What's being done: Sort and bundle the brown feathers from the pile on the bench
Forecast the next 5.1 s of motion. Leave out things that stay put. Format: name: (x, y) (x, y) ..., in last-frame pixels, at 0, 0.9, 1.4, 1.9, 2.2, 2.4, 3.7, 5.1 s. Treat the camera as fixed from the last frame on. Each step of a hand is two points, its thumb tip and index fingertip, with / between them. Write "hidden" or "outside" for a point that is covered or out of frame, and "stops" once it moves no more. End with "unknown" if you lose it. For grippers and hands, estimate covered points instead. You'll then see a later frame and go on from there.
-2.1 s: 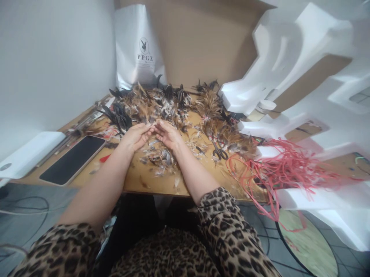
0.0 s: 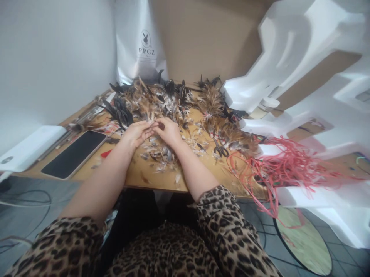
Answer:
right hand: (156, 128)/(155, 123) (166, 131)/(165, 132) (168, 129)/(166, 129) (167, 125)/(165, 126) (167, 120)/(165, 120) (168, 118)/(166, 117) (161, 119)/(163, 123) (171, 130)/(168, 127)

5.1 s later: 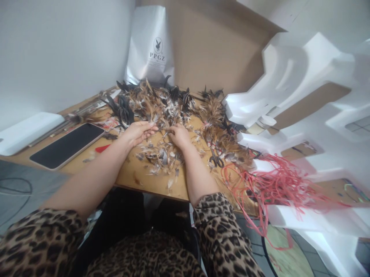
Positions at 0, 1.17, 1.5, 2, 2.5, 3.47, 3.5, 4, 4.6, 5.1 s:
right hand: (170, 134)/(167, 130) (166, 126)/(164, 127) (164, 122)/(164, 125) (160, 124)/(160, 122) (163, 122)/(166, 129) (176, 130)/(177, 132) (175, 131)/(176, 133) (169, 127)/(169, 129) (159, 127)/(160, 127) (159, 127)/(161, 128)

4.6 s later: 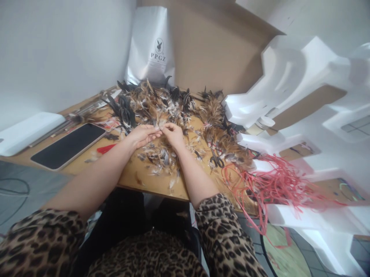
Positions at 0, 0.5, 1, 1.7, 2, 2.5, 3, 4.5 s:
right hand: (161, 127)/(161, 128) (160, 127)/(163, 129) (161, 126)/(163, 128) (161, 126)/(163, 128) (161, 126)/(163, 128) (173, 123)/(173, 124) (173, 133)/(175, 134) (173, 131)/(174, 131)

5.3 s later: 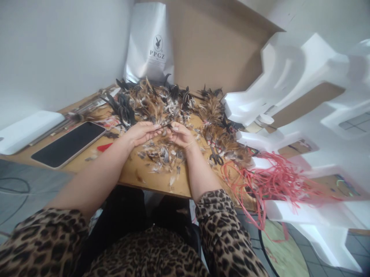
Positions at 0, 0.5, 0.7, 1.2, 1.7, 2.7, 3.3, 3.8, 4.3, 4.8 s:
right hand: (173, 129)/(174, 128) (162, 126)/(163, 125) (161, 124)/(162, 125) (164, 122)/(166, 125) (163, 122)/(165, 124) (166, 123)/(168, 122) (167, 121)/(165, 124) (161, 130)/(163, 132) (163, 123)/(164, 125) (163, 122)/(164, 125)

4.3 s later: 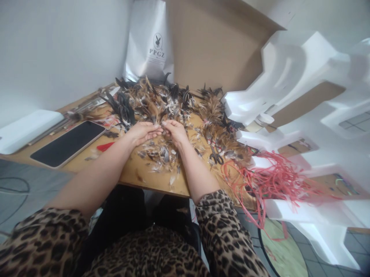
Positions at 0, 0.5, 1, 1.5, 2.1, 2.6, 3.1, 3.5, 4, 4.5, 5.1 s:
right hand: (163, 122)/(165, 124) (163, 121)/(164, 124) (163, 121)/(164, 124) (160, 123)/(163, 126) (160, 125)/(163, 127) (161, 126)/(164, 126) (171, 128)/(172, 130) (167, 135)/(167, 135) (165, 125)/(165, 126) (161, 129)/(161, 129) (161, 125)/(164, 127)

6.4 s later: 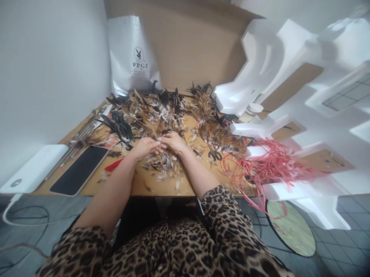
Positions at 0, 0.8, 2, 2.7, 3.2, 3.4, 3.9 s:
left hand: (161, 144)/(162, 147) (160, 141)/(160, 143) (159, 139)/(158, 141) (157, 137)/(156, 139) (158, 140)/(158, 140) stops

